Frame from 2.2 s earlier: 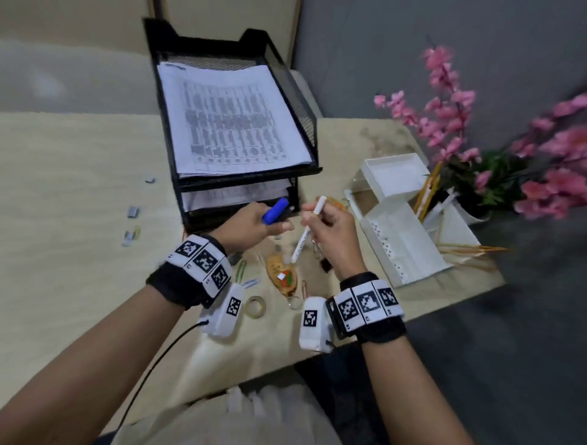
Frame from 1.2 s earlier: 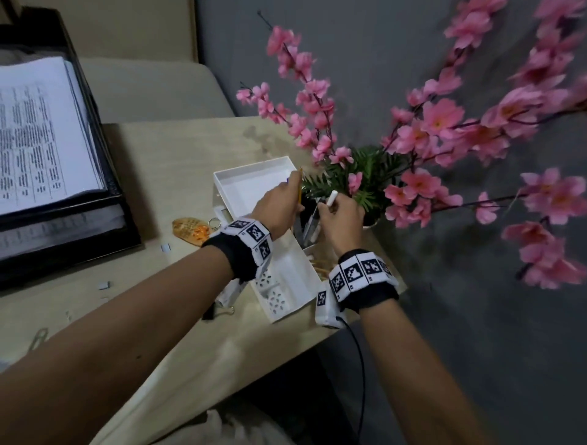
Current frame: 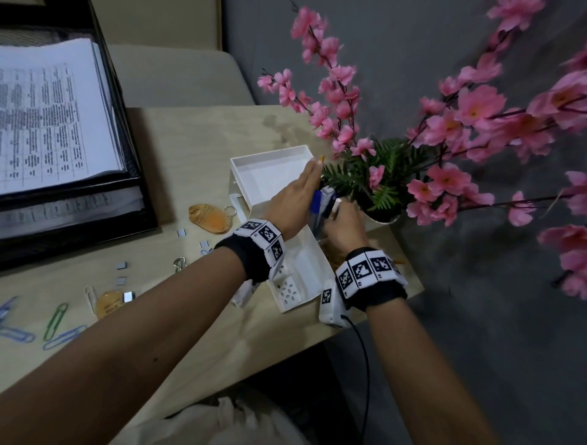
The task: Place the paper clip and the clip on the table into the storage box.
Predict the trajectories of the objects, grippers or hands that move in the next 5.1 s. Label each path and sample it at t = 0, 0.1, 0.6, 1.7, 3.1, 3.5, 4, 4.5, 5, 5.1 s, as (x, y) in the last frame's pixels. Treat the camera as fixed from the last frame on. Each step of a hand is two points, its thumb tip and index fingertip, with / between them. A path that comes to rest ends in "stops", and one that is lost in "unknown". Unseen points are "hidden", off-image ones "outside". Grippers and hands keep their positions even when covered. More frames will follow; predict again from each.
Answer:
slim white pen: (335, 209) (331, 211) (327, 218) (327, 218) (327, 218) (327, 218) hidden hidden hidden hidden
bunch of colored paper clips: hidden hidden hidden hidden (74, 297) (80, 312) outside outside outside outside
left hand: (297, 203)/(319, 156) (294, 199)/(314, 157) (120, 220)/(132, 217) (156, 247)/(181, 256) (66, 272)/(79, 281) (75, 281)/(92, 286) (6, 296)/outside outside outside outside
right hand: (325, 220)/(326, 211) (325, 223)/(327, 210) (216, 249)/(212, 261) (194, 254)/(193, 251) (200, 265)/(200, 260) (66, 297)/(69, 300) (155, 331)/(162, 325) (56, 330)/(49, 329) (28, 329)/(5, 337) outside

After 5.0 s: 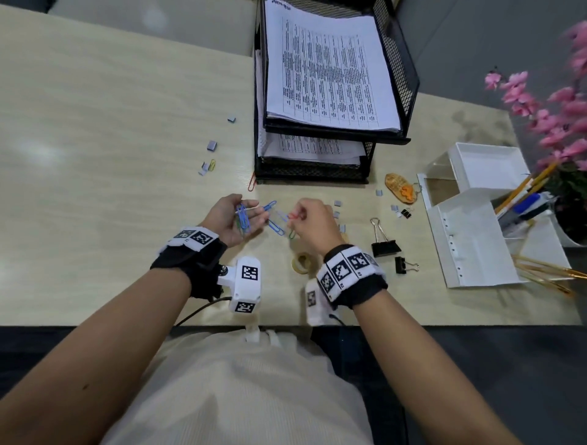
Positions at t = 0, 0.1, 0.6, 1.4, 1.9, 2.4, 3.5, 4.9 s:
bunch of colored paper clips: (242, 218) (252, 219) (226, 213) (221, 216) (225, 193) (228, 172) (221, 175) (201, 196)
red paper clip: (251, 183) (251, 183) (251, 183) (251, 183) (251, 183) (251, 183) (231, 173) (251, 204)
green paper clip: (295, 227) (295, 227) (295, 227) (258, 208) hidden hidden hidden hidden
left hand: (240, 196)/(254, 204) (249, 196)/(268, 204) (230, 181)/(231, 196) (218, 191)/(230, 199) (223, 167)/(218, 184) (245, 183)/(238, 182) (230, 185)/(226, 187) (211, 174)/(210, 181)
right hand: (295, 225)/(290, 225) (272, 209)/(274, 207) (314, 219)/(316, 214) (265, 211)/(262, 213) (291, 201)/(282, 194) (310, 197)/(305, 189) (269, 196)/(258, 193) (265, 209)/(257, 208)

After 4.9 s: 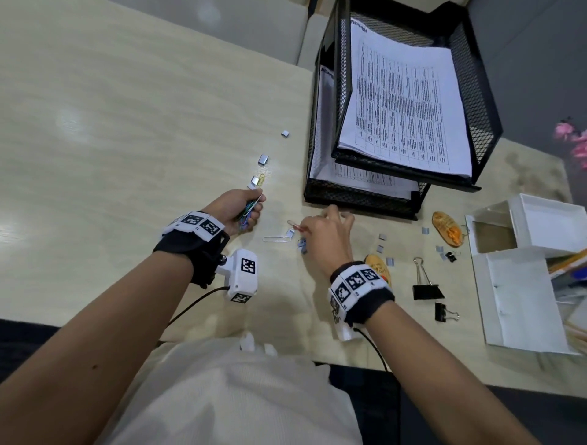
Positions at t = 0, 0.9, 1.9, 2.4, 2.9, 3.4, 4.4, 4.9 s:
bunch of colored paper clips: (248, 212) (270, 229) (268, 233) (254, 229) (223, 220) (230, 224) (204, 202) (240, 217)
left hand: (260, 190)/(261, 199) (285, 211)/(286, 212) (272, 209)/(279, 219) (258, 203)/(262, 218) (229, 197)/(229, 212) (227, 198)/(237, 211) (211, 174)/(208, 190) (250, 189)/(247, 206)
right hand: (310, 233)/(301, 230) (327, 214)/(320, 217) (315, 242)/(320, 244) (318, 259)/(317, 256) (281, 236)/(274, 230) (263, 222)/(264, 221) (273, 182)/(260, 180) (290, 225)/(284, 214)

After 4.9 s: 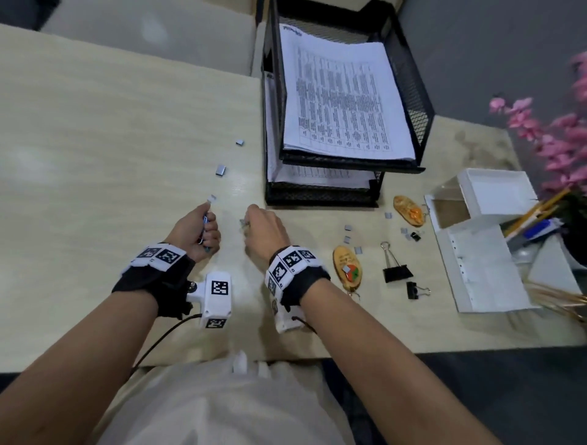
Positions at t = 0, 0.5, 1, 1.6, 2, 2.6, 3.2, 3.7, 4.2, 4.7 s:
bunch of colored paper clips: (204, 230) (379, 245) (415, 246) (452, 272) (476, 289) stops
left hand: (209, 201)/(206, 218) (398, 223)/(406, 237) (433, 255)/(438, 261) (484, 252)/(494, 257) (492, 257)/(507, 277) (366, 212)/(380, 218) (370, 218)/(386, 225) (345, 215)/(348, 224) (355, 223)/(361, 229) (362, 218)/(382, 228)
right hand: (254, 230)/(247, 221) (422, 247)/(415, 240) (443, 278)/(445, 270) (501, 296)/(486, 289) (505, 293)/(494, 286) (420, 238)/(409, 239) (406, 232)/(400, 233) (391, 222)/(382, 221) (404, 251)/(398, 252) (390, 228)/(384, 228)

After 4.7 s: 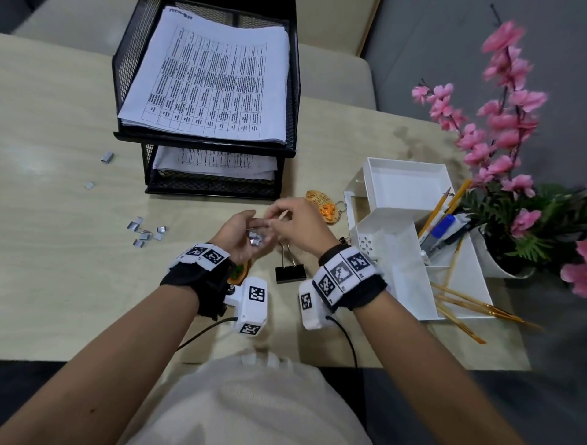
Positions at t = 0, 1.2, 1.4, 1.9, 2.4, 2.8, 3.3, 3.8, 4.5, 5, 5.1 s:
bunch of silver staple strips: (256, 239) hidden hidden hidden hidden (195, 248) (160, 247) (73, 251) (101, 245) (72, 246) (72, 245)
left hand: (256, 212)/(272, 222) (257, 237)/(250, 237) (266, 234)/(254, 239) (238, 231)/(240, 248) (209, 225)/(205, 231) (200, 224)/(206, 234) (170, 217)/(161, 230) (77, 226)/(69, 233) (106, 220)/(112, 230) (86, 227)/(69, 233) (86, 227)/(69, 233)
right hand: (272, 221)/(266, 221) (396, 291)/(382, 288) (387, 292)/(375, 289) (305, 237)/(296, 232) (257, 234)/(250, 234) (254, 237)/(246, 235) (244, 233)/(234, 233) (171, 228)/(158, 235) (98, 224)/(101, 217) (148, 243)/(147, 241) (152, 246)/(152, 245)

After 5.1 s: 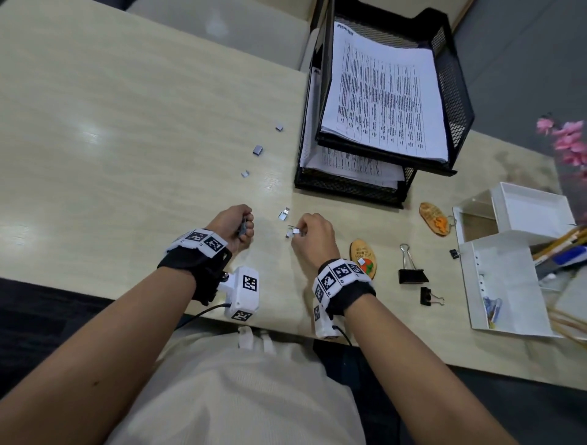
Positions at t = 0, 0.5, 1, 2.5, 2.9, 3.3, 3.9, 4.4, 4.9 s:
bunch of silver staple strips: (243, 227) (261, 230) (263, 225) (230, 215) (243, 217) (239, 216) (230, 214) (221, 197) (207, 173)
left hand: (250, 212)/(247, 217) (268, 207)/(277, 217) (270, 216)/(279, 219) (237, 201)/(233, 208) (249, 199)/(253, 207) (245, 201)/(243, 209) (235, 200)/(232, 206) (222, 180)/(230, 185) (209, 159)/(206, 160)
right hand: (300, 236)/(297, 234) (270, 220)/(271, 215) (294, 238)/(291, 237) (295, 217)/(287, 217) (257, 203)/(255, 201) (282, 231)/(273, 231) (269, 233)/(258, 229) (226, 182)/(226, 174) (253, 165)/(250, 169)

